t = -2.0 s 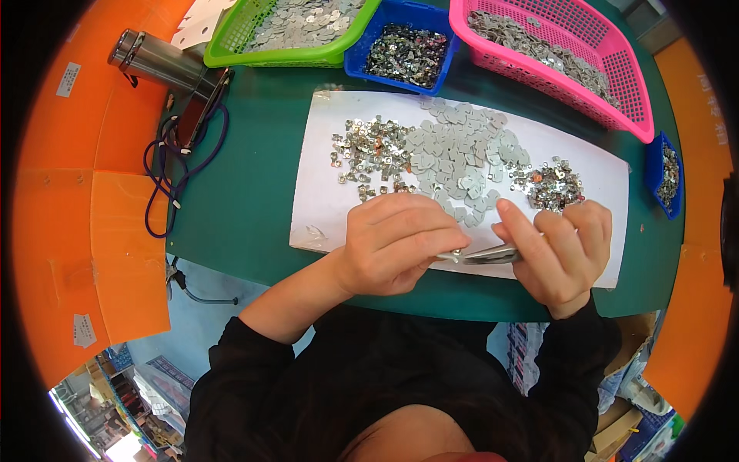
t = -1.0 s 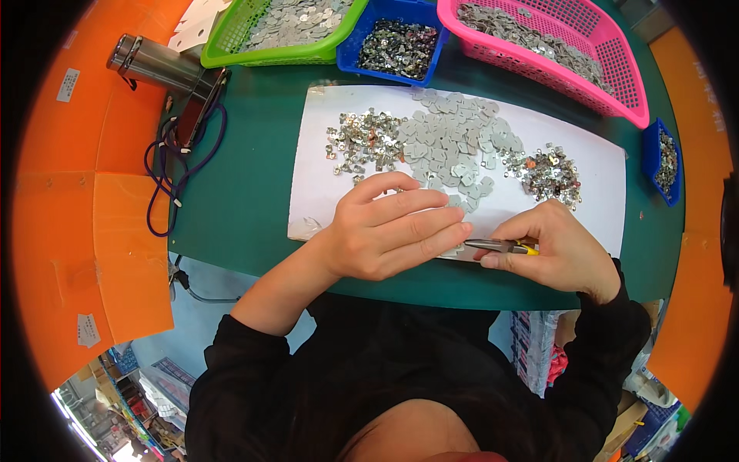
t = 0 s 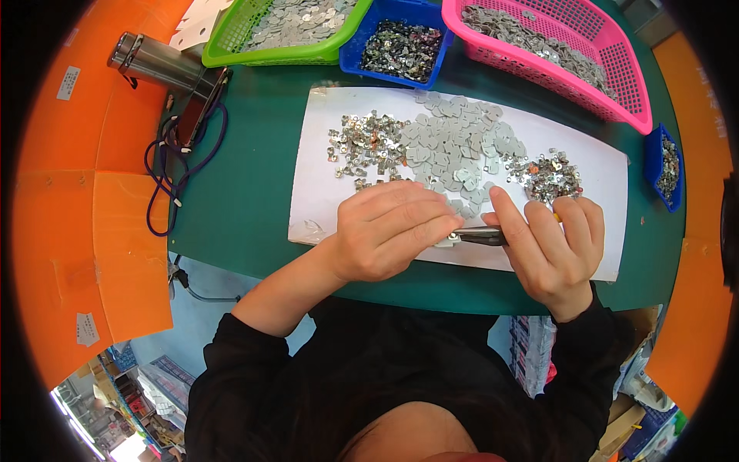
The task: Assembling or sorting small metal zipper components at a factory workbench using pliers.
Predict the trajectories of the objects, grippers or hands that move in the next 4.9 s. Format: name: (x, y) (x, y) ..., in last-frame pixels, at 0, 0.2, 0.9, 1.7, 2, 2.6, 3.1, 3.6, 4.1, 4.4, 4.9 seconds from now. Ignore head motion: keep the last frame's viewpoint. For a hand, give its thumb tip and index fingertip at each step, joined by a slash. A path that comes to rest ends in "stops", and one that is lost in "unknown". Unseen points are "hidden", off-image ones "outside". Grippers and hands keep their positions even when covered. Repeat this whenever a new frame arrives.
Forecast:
yellow-handled needle-nose pliers: (497, 236) (495, 240) (504, 262) (500, 257) (488, 261) (503, 228) (497, 228) (493, 223) (491, 222) (490, 210) (493, 208)
gray disc with metal fitting: (447, 240) (449, 246) (455, 245) (445, 259) (444, 267) (437, 191) (449, 194) (448, 192) (445, 191) (444, 184) (445, 180)
left hand: (429, 224)/(451, 217) (432, 230)/(449, 223) (427, 232)/(444, 225) (430, 237)/(437, 232) (432, 249)/(437, 243) (432, 196)/(435, 206) (442, 195)/(440, 211) (440, 195)/(437, 207) (437, 193)/(433, 207) (437, 189)/(434, 207) (440, 183)/(444, 205)
right hand: (503, 213)/(503, 194) (500, 214)/(502, 196) (491, 276)/(495, 257) (485, 273)/(484, 250) (499, 264)/(486, 245) (501, 226)/(506, 219) (477, 237)/(493, 246) (474, 231)/(490, 244) (473, 228)/(492, 241) (477, 219)/(497, 225) (483, 216)/(498, 209)

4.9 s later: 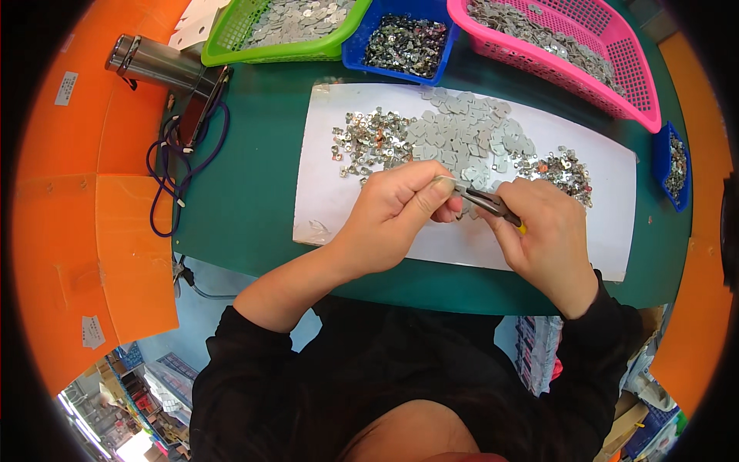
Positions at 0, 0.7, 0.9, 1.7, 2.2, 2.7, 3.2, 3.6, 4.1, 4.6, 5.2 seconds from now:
yellow-handled needle-nose pliers: (500, 208) (495, 208) (491, 209) (517, 203) (514, 226) (559, 205) (567, 198) (520, 203) (514, 218) (518, 250) (526, 239)
gray disc with metal fitting: (451, 180) (452, 186) (450, 187) (459, 197) (449, 213) (433, 174) (457, 198) (471, 221) (468, 225) (469, 231) (472, 236)
small shiny metal clip: hidden hidden hidden hidden hidden hidden (530, 179) (471, 208) (465, 219) (469, 229) (475, 234)
left hand: (446, 183)/(450, 205) (454, 192)/(453, 206) (450, 189)/(451, 205) (455, 201)/(445, 213) (448, 214)/(449, 212) (416, 172)/(430, 163) (440, 193)/(454, 184) (453, 220)/(463, 218) (455, 221)/(461, 211) (453, 229)/(464, 213) (447, 231)/(465, 217)
right hand: (490, 216)/(505, 209) (481, 218)/(498, 214) (477, 219)/(494, 215) (471, 211)/(475, 191) (463, 223)/(471, 213) (550, 199)/(557, 187) (540, 192)/(542, 182) (486, 213)/(481, 205) (483, 228)/(480, 222) (486, 238)/(483, 221) (515, 236)/(515, 214)

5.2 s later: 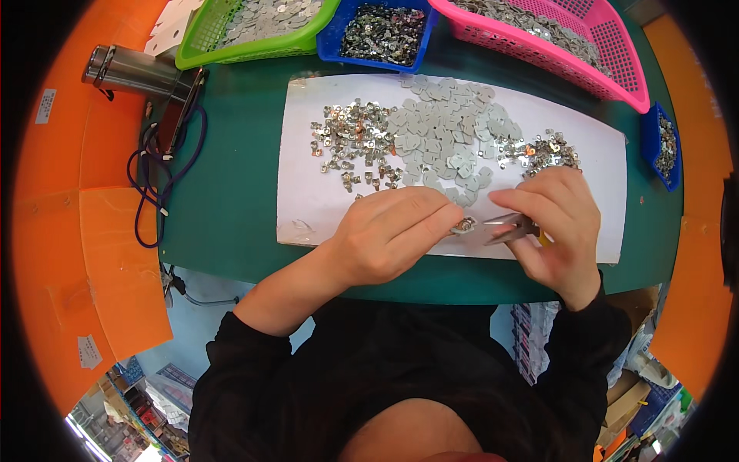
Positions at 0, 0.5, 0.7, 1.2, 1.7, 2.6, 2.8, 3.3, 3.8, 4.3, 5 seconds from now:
yellow-handled needle-nose pliers: (520, 226) (512, 237) (512, 241) (521, 219) (501, 213) (484, 224) (494, 225) (471, 230) (479, 234) (477, 233) (473, 213)
gray disc with metal fitting: (463, 226) (461, 228) (462, 229) (460, 222) (454, 214) (448, 218) (436, 196) (445, 211) (454, 216) (447, 220) (439, 196)
small shiny metal clip: (466, 224) (464, 224) (463, 223) (462, 219) (455, 212) (447, 219) (441, 199) hidden hidden hidden hidden
left hand: (437, 222)/(455, 207) (442, 225)/(456, 205) (441, 228)/(456, 206) (437, 218)/(453, 200) (436, 211)/(446, 195) (430, 212)/(435, 213) (420, 196)/(424, 196) (411, 207)/(429, 196) (419, 216)/(437, 206) (424, 219)/(431, 215) (427, 194)/(425, 202)
right hand: (508, 224)/(507, 201) (482, 231)/(474, 214) (480, 233)/(474, 218) (493, 228)/(505, 201) (480, 227)/(496, 197) (465, 230)/(479, 211) (467, 233)/(485, 218) (467, 237)/(470, 268) (478, 236)/(489, 274) (472, 241)/(498, 275) (462, 227)/(493, 225)

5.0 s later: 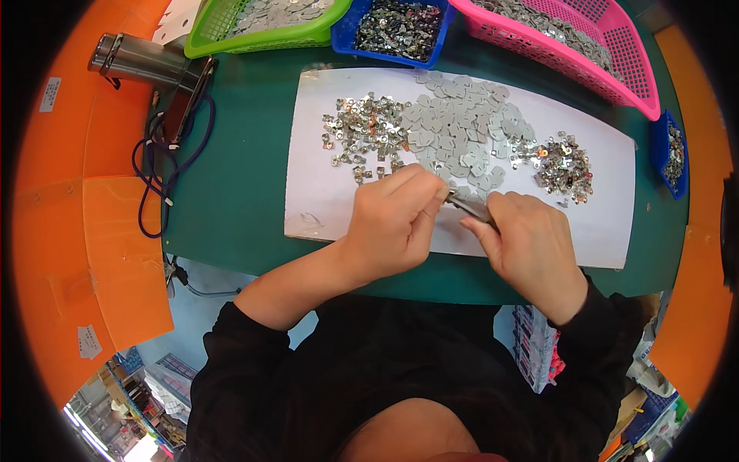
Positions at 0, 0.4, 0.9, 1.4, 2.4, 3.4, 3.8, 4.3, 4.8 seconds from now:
yellow-handled needle-nose pliers: (482, 213) (496, 212) (498, 215) (497, 217) (492, 255) (519, 201) (523, 188) (514, 187) (507, 190)
gray disc with metal fitting: (448, 194) (453, 199) (455, 204) (455, 212) (464, 193) (463, 189) (461, 184) (466, 187) (459, 190)
left hand: (436, 192)/(434, 200) (446, 199)/(438, 210) (447, 202)/(441, 208) (440, 203)/(442, 210) (447, 189)/(466, 178) (449, 206)/(474, 163) (453, 202)/(462, 139) (448, 189)/(459, 161) (446, 182)/(461, 172)
right hand: (470, 226)/(500, 225) (485, 226)/(512, 227) (486, 230)/(517, 230) (490, 232)/(520, 225) (478, 206)/(492, 199) (470, 197)/(485, 188) (473, 193)/(483, 170) (469, 198)/(478, 181) (476, 186)/(478, 189)

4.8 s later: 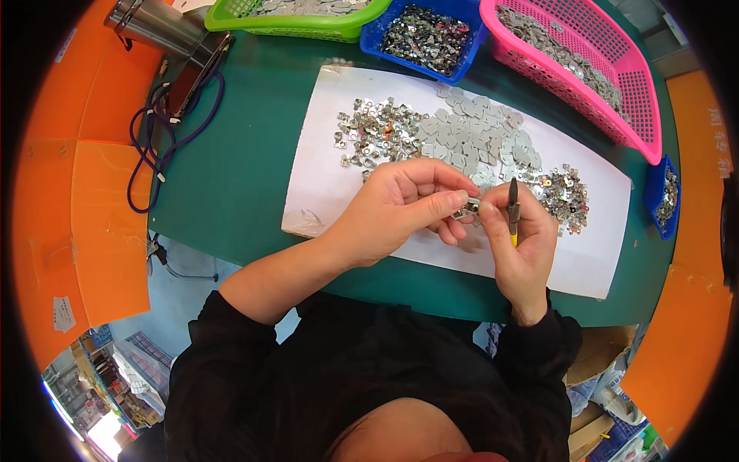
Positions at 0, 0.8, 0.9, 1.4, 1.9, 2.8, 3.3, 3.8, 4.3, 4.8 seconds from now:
yellow-handled needle-nose pliers: (513, 214) (515, 226) (515, 225) (520, 216) (518, 220) (507, 224) (509, 276) (503, 273) (512, 235) (518, 221)
gray disc with metal fitting: (468, 208) (470, 206) (470, 205) (473, 202) (471, 202) (465, 211) (478, 226) (459, 222) (463, 219) (467, 215)
left hand: (457, 198)/(472, 191) (457, 215)/(463, 205) (458, 215)/(462, 206) (455, 212)/(463, 203) (454, 207)/(461, 208) (456, 224)/(447, 220) (460, 223)/(468, 216) (457, 222)/(455, 236) (454, 219)/(456, 227) (455, 219)/(465, 218)
right hand: (484, 206)/(485, 209) (486, 210)/(493, 210) (484, 211)/(492, 210) (483, 210)/(489, 199) (475, 212)/(487, 188) (475, 217)/(482, 215) (485, 237)/(489, 230) (473, 239)/(486, 231) (468, 229)/(482, 219) (478, 221)/(486, 214)

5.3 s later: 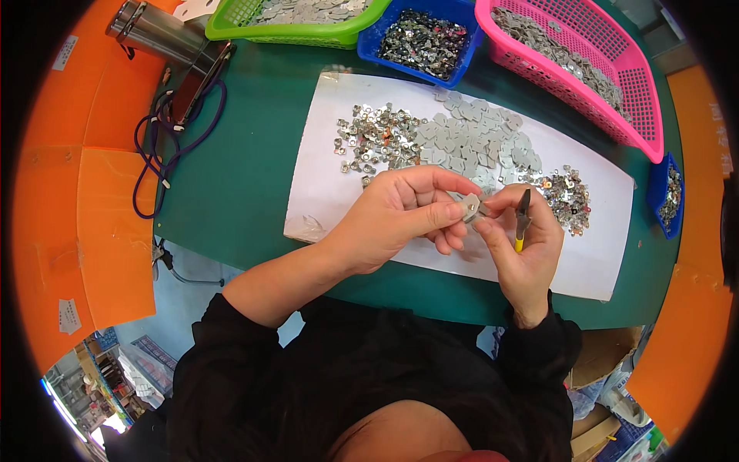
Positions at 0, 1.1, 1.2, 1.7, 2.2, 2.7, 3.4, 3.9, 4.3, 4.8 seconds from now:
yellow-handled needle-nose pliers: (522, 221) (511, 226) (509, 226) (513, 223) (521, 223) (509, 221) stops

